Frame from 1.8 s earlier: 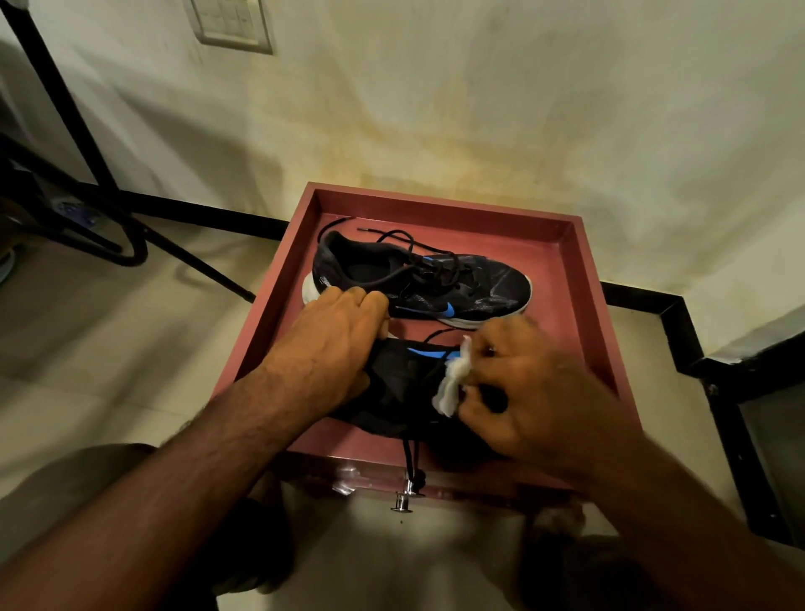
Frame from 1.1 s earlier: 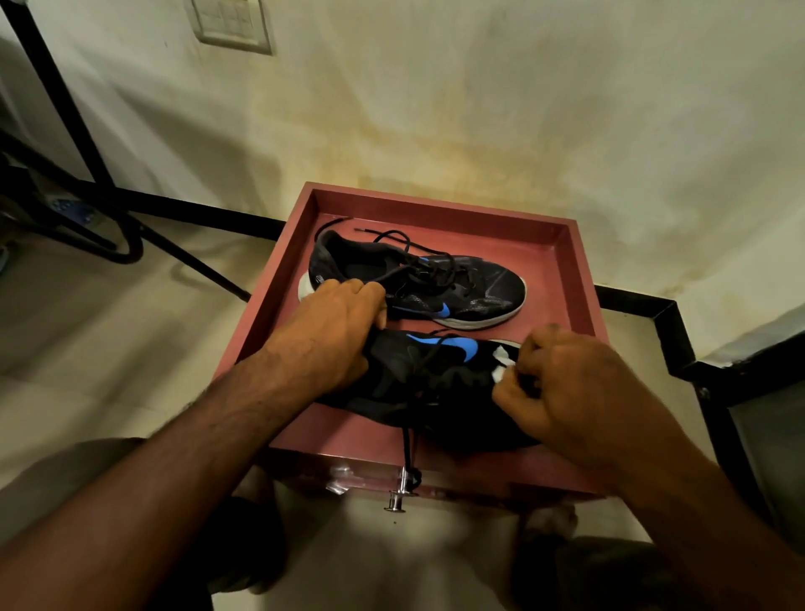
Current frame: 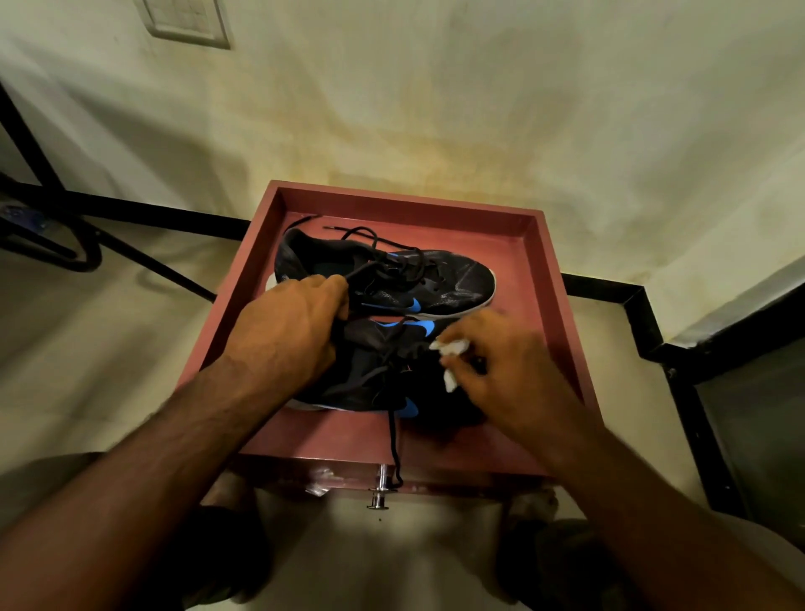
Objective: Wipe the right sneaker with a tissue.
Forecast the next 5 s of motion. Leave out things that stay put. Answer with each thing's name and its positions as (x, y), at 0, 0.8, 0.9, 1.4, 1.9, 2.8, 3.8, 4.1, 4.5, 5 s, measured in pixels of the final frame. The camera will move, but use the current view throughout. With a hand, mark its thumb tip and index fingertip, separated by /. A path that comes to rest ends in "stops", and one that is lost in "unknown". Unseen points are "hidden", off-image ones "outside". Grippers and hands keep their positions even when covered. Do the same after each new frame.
crumpled white tissue: (450, 358) (483, 362) (457, 374) (490, 352) (474, 357) (492, 345) (475, 332) (452, 345) stops
left hand: (330, 328)/(340, 309) (334, 329)/(340, 312) (334, 329)/(339, 311) (328, 329)/(330, 311) (336, 327)/(329, 308) (339, 326)/(329, 304) (347, 330)/(343, 313) (354, 333)/(367, 303) (371, 360)/(410, 365) (423, 328)/(408, 336)
right hand: (447, 357)/(444, 342) (479, 352)/(471, 348) (456, 371)/(449, 364) (495, 348)/(494, 348) (478, 348)/(476, 345) (497, 329)/(497, 328) (483, 324)/(479, 317) (453, 354)/(445, 330) (456, 356)/(450, 338) (459, 350)/(454, 340)

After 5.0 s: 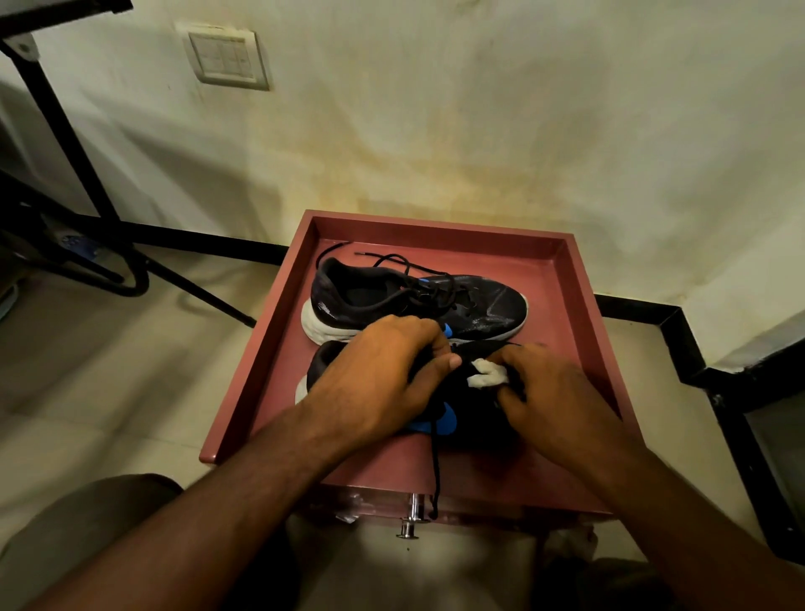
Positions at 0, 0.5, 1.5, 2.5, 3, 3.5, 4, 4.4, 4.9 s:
black sneaker with blue swoosh: (438, 401) (441, 394) (461, 391) (441, 415) (447, 415) (438, 431) (444, 424) (463, 403) (439, 397)
crumpled white tissue: (488, 373) (515, 355) (537, 326) (460, 369) (486, 376) (421, 382) (433, 375) (538, 382) (528, 361)
left hand: (458, 356)/(443, 365) (438, 379)/(410, 338) (406, 416)/(395, 341) (394, 414)/(401, 322) (375, 380)/(402, 324) (370, 392)/(401, 328) (384, 388)/(403, 326) (388, 372)/(401, 340) (375, 368)/(378, 365)
right hand: (492, 377)/(486, 367) (519, 355)/(520, 350) (547, 332)/(551, 329) (462, 379)/(454, 341) (495, 381)/(497, 376) (435, 398)/(433, 396) (442, 386)/(430, 380) (541, 392)/(534, 393) (533, 367)/(535, 361)

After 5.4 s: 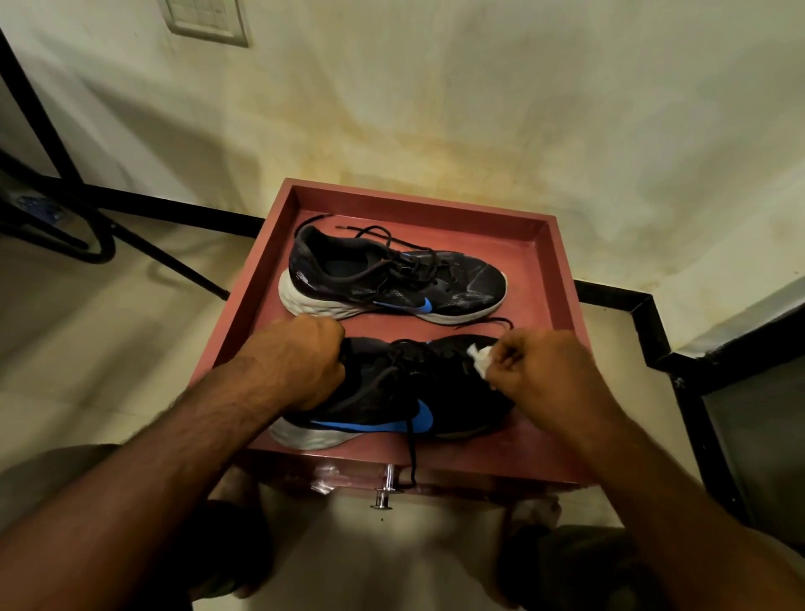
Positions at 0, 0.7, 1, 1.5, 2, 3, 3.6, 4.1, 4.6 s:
black sneaker with blue swoosh: (396, 388) (399, 387) (403, 373) (420, 382) (432, 361) (429, 356) (443, 359) stops
crumpled white tissue: (481, 359) (501, 340) (486, 328) (570, 277) (335, 420) (395, 389) (377, 413) (420, 381) (415, 406)
left hand: (333, 352)/(332, 344) (362, 353)/(357, 350) (372, 334)/(377, 329) (341, 366)/(368, 359) (351, 382)/(359, 394) (360, 370)/(380, 383) (361, 369)/(377, 382) (361, 366)/(382, 379) (360, 364)/(383, 376)
right hand: (490, 360)/(494, 363) (509, 338)/(502, 326) (496, 325)/(489, 324) (580, 289)/(572, 268) (351, 419)/(341, 395) (398, 391)/(393, 365) (375, 405)/(367, 370) (396, 393)/(415, 379) (422, 403)/(415, 385)

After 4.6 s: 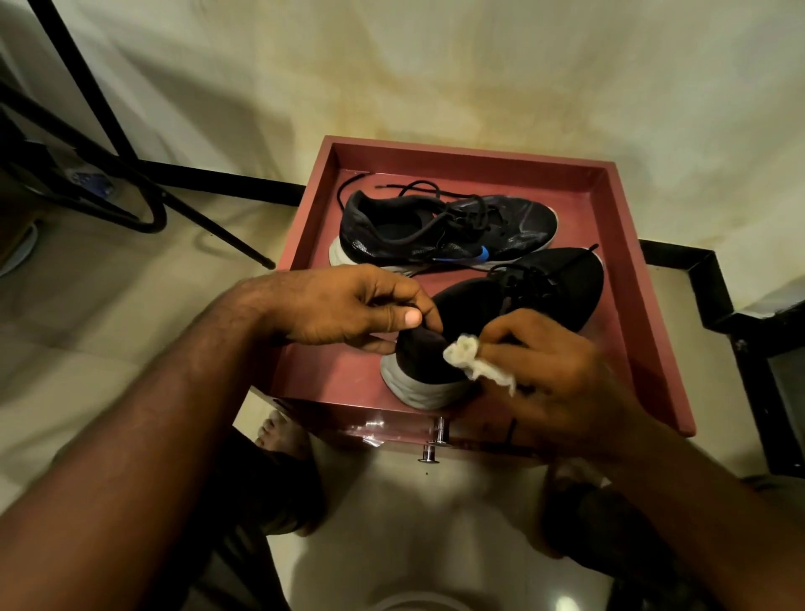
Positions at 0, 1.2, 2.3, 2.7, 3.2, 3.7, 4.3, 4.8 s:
black sneaker with blue swoosh: (498, 309) (507, 309) (363, 384) (454, 380) (425, 346) (430, 354) (423, 364) (427, 374)
crumpled white tissue: (473, 359) (454, 361) (682, 232) (608, 256) (508, 294) (537, 298) (549, 317) (563, 306)
left hand: (418, 317)/(440, 329) (406, 341)/(440, 331) (647, 310)/(546, 298) (532, 293)/(509, 303) (490, 258)/(462, 293) (494, 294)/(468, 316) (492, 308)/(468, 320) (496, 325)/(480, 327)
right hand: (481, 356)/(472, 339) (438, 364)/(442, 333) (696, 211)/(670, 220) (608, 258)/(607, 243) (523, 313)/(511, 274) (541, 317)/(534, 284) (548, 321)/(537, 298) (545, 305)/(534, 278)

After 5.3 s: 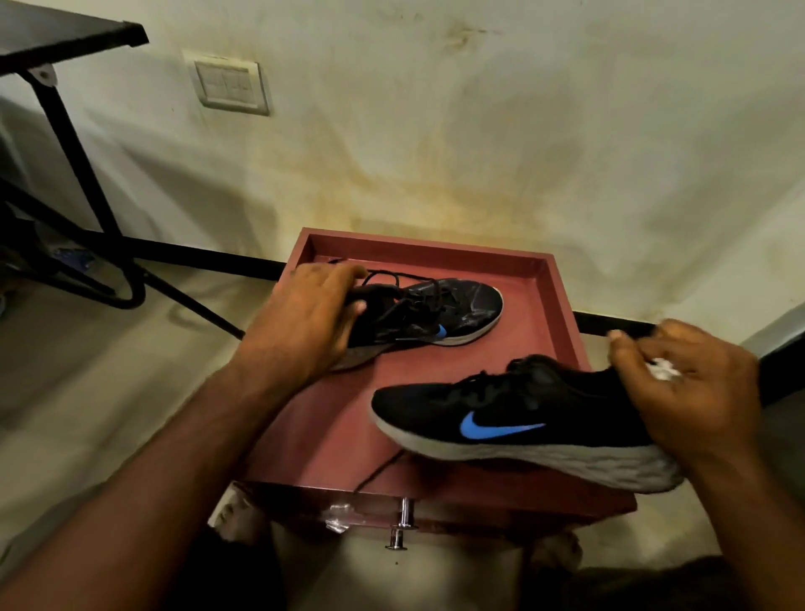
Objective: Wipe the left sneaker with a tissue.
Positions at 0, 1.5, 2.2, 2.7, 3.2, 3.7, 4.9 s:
black sneaker with blue swoosh: (528, 422) (515, 338) stops
scuffed black sneaker with blue swoosh: (400, 317) (384, 361) (371, 405) (369, 404) (374, 411) (370, 405) (383, 402)
crumpled white tissue: (663, 369) (557, 373) (552, 364) (362, 423) (410, 397) (363, 424) (338, 457)
left hand: (364, 306)/(361, 275) (413, 368)/(348, 345) (368, 335)/(325, 370) (378, 360)/(337, 373) (376, 358)/(334, 372) (374, 355)/(336, 372) (360, 346)/(332, 366)
right hand: (622, 331)/(636, 379) (511, 370)/(529, 366) (556, 356)/(534, 336) (370, 417)/(352, 397) (422, 401)/(407, 375) (378, 417)/(361, 388) (349, 464)/(345, 454)

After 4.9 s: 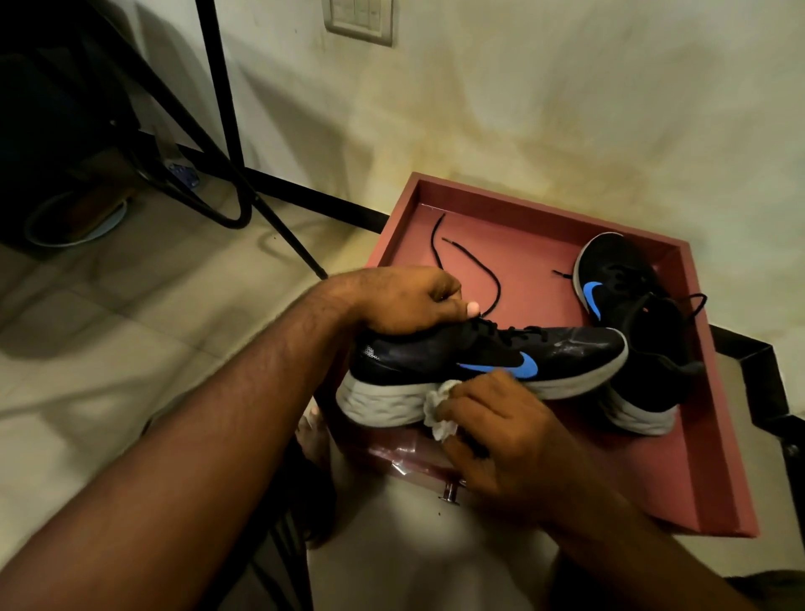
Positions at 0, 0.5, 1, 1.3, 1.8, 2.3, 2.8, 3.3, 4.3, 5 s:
black sneaker with blue swoosh: (639, 328) (639, 328) (639, 328) (639, 328) (639, 328) (639, 328) (639, 328) (639, 328) (639, 328) (610, 324)
scuffed black sneaker with blue swoosh: (475, 365) (474, 369) (475, 363) (478, 364) (476, 362) (478, 360) (478, 361) (482, 359) (481, 390) (485, 408)
crumpled white tissue: (441, 408) (435, 366) (391, 378) (354, 398) (353, 365) (404, 372) (424, 378) (420, 369) (673, 407) (665, 404)
left hand: (481, 304)/(442, 318) (477, 321)/(457, 335) (473, 327)/(447, 326) (480, 325)/(449, 334) (468, 317)/(449, 328) (472, 318)/(456, 330) (475, 317)/(454, 328) (472, 314)/(454, 328) (504, 386)/(459, 337) (499, 456)/(531, 363)
right hand: (452, 417)/(449, 407) (460, 369)/(454, 345) (415, 390)/(408, 373) (363, 405)/(364, 382) (335, 389)/(341, 367) (413, 388)/(401, 362) (436, 395)/(424, 377) (436, 390)/(426, 373) (688, 399)/(693, 403) (671, 402)/(679, 406)

